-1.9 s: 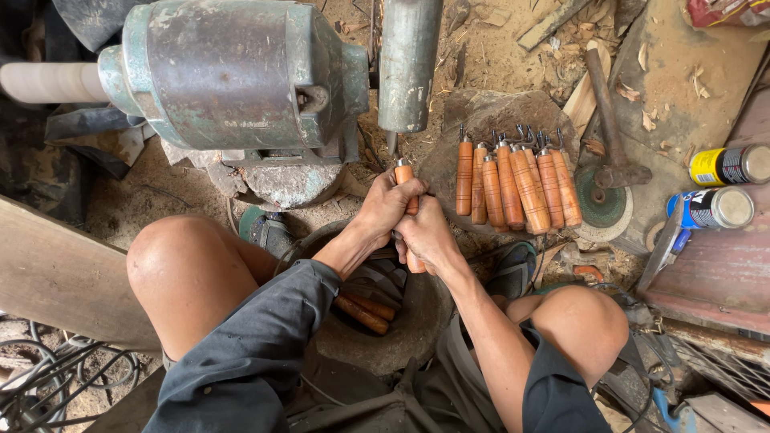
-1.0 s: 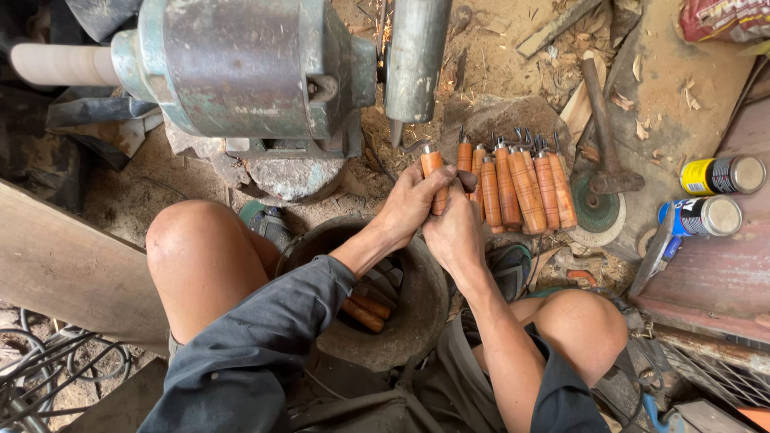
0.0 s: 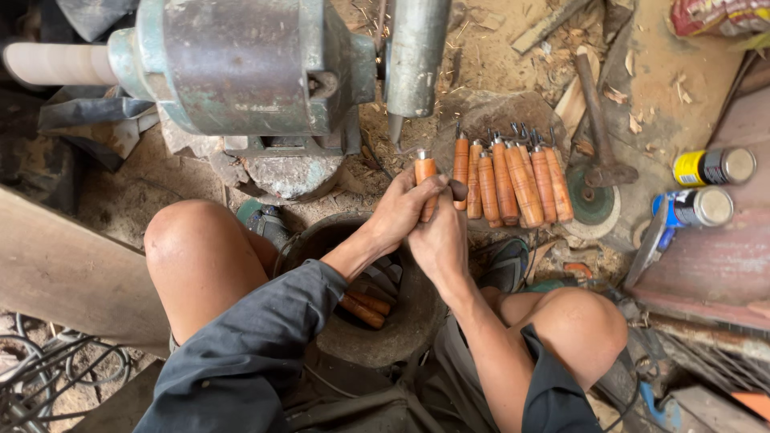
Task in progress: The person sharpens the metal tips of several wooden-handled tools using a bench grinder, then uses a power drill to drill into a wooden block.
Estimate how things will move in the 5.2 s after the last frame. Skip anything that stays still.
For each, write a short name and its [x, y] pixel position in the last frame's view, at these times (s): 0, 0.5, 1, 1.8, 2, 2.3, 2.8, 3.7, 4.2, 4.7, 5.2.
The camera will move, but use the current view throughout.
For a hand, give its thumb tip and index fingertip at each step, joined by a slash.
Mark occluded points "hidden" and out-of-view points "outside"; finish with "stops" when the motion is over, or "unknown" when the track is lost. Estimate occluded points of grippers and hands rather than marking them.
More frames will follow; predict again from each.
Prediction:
reddish-orange wooden-handled carving tool: [426, 184] [424, 216] [387, 187] [385, 188] [385, 188] [384, 189] [401, 184] [539, 160] [548, 184] stops
tan wooden-handled carving tool: [361, 312] [361, 312] [361, 312] [361, 312] [361, 312] [361, 312] [361, 312] [361, 312] [361, 312] [361, 312] [382, 242]
left hand: [438, 178]/[442, 177] [416, 178]/[422, 199] [378, 171]/[385, 177] [386, 178]/[376, 179] [387, 177]/[378, 175] [385, 178]/[382, 179] [395, 185]/[393, 187] [410, 241]/[396, 223] [358, 263]/[364, 249] [345, 297]/[361, 289] [386, 264]/[401, 246]
right hand: [410, 209]/[426, 190] [382, 251]/[382, 241] [352, 222]/[351, 211] [364, 222]/[374, 213] [363, 226]/[370, 218] [357, 227]/[360, 222] [363, 239]/[370, 238] [525, 182]/[537, 169] [534, 181]/[537, 171] [439, 250]/[439, 232] [388, 268]/[403, 233]

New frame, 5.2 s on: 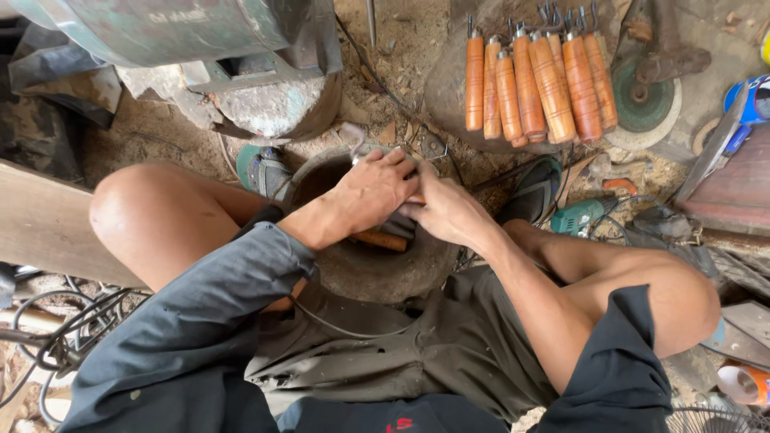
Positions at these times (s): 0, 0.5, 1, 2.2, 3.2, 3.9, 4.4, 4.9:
tan wooden-handled carving tool: [391, 180] [450, 125] [445, 74] [440, 67] [427, 126] [420, 129] [437, 134] [438, 86]
left hand: [397, 204]/[414, 184] [473, 115]/[471, 93] [468, 84]/[478, 84] [461, 86]/[473, 90] [443, 103]/[440, 106] [441, 103]/[433, 107] [459, 98]/[454, 106] [466, 80]/[450, 114]
right hand: [399, 209]/[414, 169] [439, 156]/[444, 131] [422, 124]/[431, 114] [415, 113]/[420, 116] [414, 158]/[416, 163] [406, 156]/[406, 161] [416, 158]/[420, 133] [437, 132]/[449, 105]

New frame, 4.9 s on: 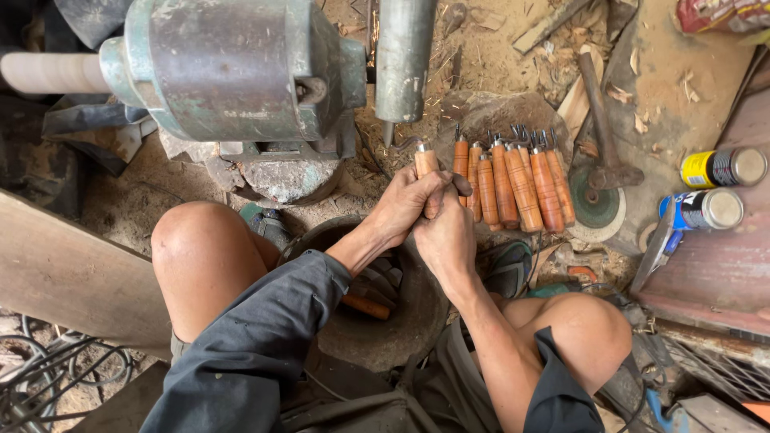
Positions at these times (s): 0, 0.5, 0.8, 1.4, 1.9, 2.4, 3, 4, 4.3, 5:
tan wooden-handled carving tool: [428, 180] [420, 178] [421, 179] [409, 216] [370, 198] [375, 194] [379, 190] [403, 192] [523, 151] [557, 148]
left hand: [446, 173]/[433, 197] [443, 173]/[437, 196] [443, 177]/[446, 190] [413, 184]/[418, 197] [370, 183]/[370, 181] [382, 176]/[378, 177] [382, 173]/[373, 173] [402, 174]/[395, 179] [415, 205]/[405, 204] [412, 228]/[402, 223]
right hand: [420, 209]/[431, 188] [410, 202]/[426, 188] [409, 204]/[425, 191] [378, 253]/[379, 238] [343, 237]/[346, 229] [356, 231]/[369, 210] [364, 227]/[379, 210] [370, 237]/[373, 228] [476, 190]/[501, 171] [539, 170]/[549, 162]

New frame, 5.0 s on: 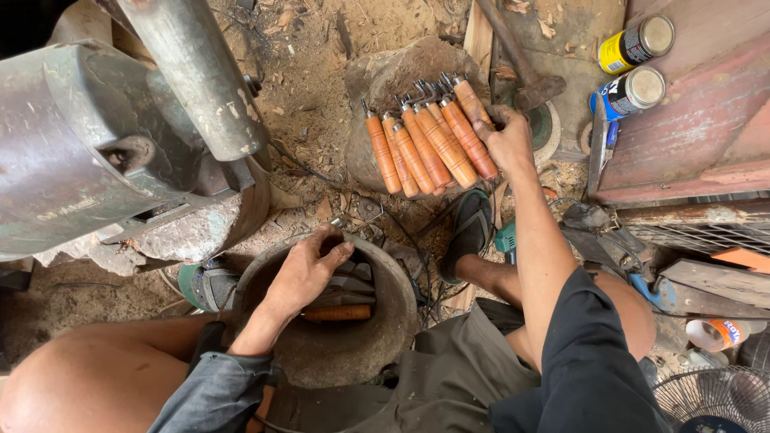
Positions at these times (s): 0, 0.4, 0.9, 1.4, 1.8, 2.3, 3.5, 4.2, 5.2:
tan wooden-handled carving tool: [475, 111] [468, 163] stops
pale wooden-handled carving tool: [337, 313] [337, 313] [337, 313] [337, 313] [348, 297] [360, 211] [329, 198] [322, 199] [338, 258]
left hand: [349, 245]/[342, 238] [340, 278]/[337, 261] [333, 306]/[342, 281] [329, 314]/[334, 299] [342, 314]/[345, 289] [342, 244]/[328, 224] [351, 178]/[361, 186] [349, 184]/[360, 187] [344, 200]/[351, 209]
right hand: [477, 125]/[488, 110] [501, 112]/[504, 99] [397, 265]/[392, 238] [378, 264]/[376, 234] [374, 278]/[369, 247] [364, 245]/[380, 214] [325, 229]/[328, 220] [324, 229]/[327, 218] [332, 267]/[334, 260]

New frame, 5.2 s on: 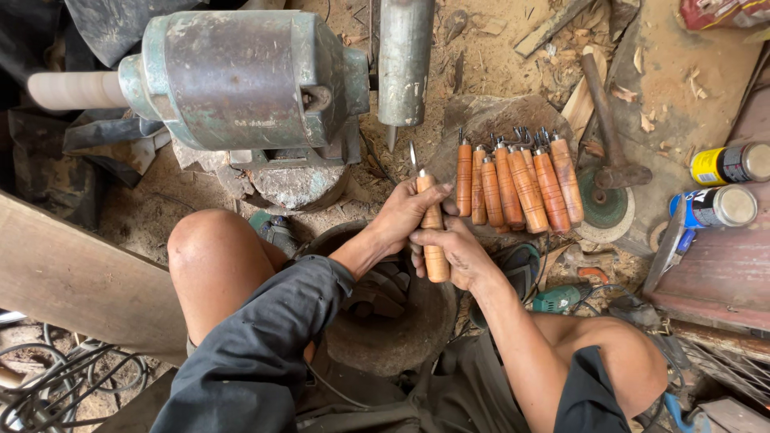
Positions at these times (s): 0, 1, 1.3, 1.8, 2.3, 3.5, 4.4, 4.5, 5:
pale wooden-handled carving tool: [432, 225] [411, 207] [409, 209] [442, 190] [431, 185] [416, 226] [372, 192] stops
left hand: [445, 184]/[445, 195] [425, 180]/[424, 187] [424, 181]/[422, 189] [456, 177]/[471, 182] [447, 169]/[454, 183] [429, 186]/[439, 200] [387, 177]/[384, 176] [387, 176]/[383, 176] [383, 177]/[379, 179]
right hand: [416, 236]/[416, 233] [395, 222]/[393, 226] [394, 223]/[393, 229] [434, 216]/[449, 192] [424, 211]/[435, 193] [403, 257]/[402, 242] [362, 222]/[373, 207] [361, 222]/[378, 203] [364, 230]/[378, 213]

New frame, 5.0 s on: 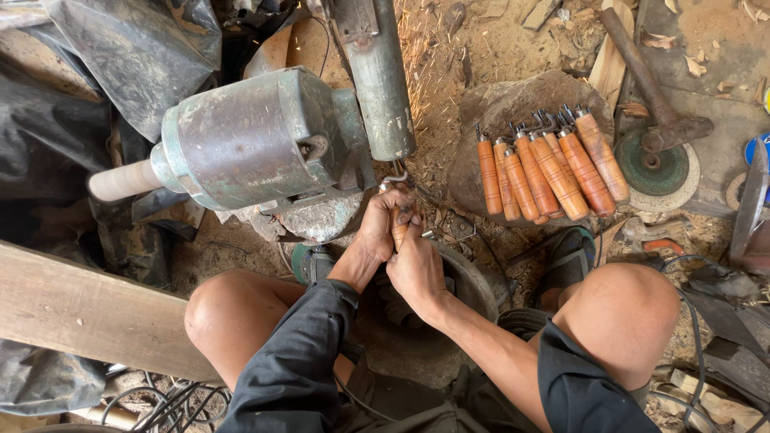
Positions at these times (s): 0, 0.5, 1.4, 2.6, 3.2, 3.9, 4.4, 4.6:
pale wooden-handled carving tool: [397, 219] [400, 220] [485, 201] [477, 234] [469, 240] [465, 241] [466, 260] [482, 257]
dirty grey bucket with wire handle: [420, 313] [420, 313] [420, 313] [420, 313] [420, 313] [420, 313] [420, 290] [432, 281]
left hand: [407, 198]/[404, 201] [411, 202]/[409, 199] [408, 222]/[403, 222] [311, 168]/[296, 198] [310, 150]/[290, 174] [306, 192]/[297, 194] [327, 268]/[322, 258] [331, 258]/[327, 257]
right hand: [399, 253]/[411, 234] [393, 251]/[397, 250] [463, 236]/[467, 222] [475, 266]/[488, 251] [471, 269]/[483, 254] [468, 273]/[480, 250] [463, 300]/[472, 275] [484, 299]/[490, 278]

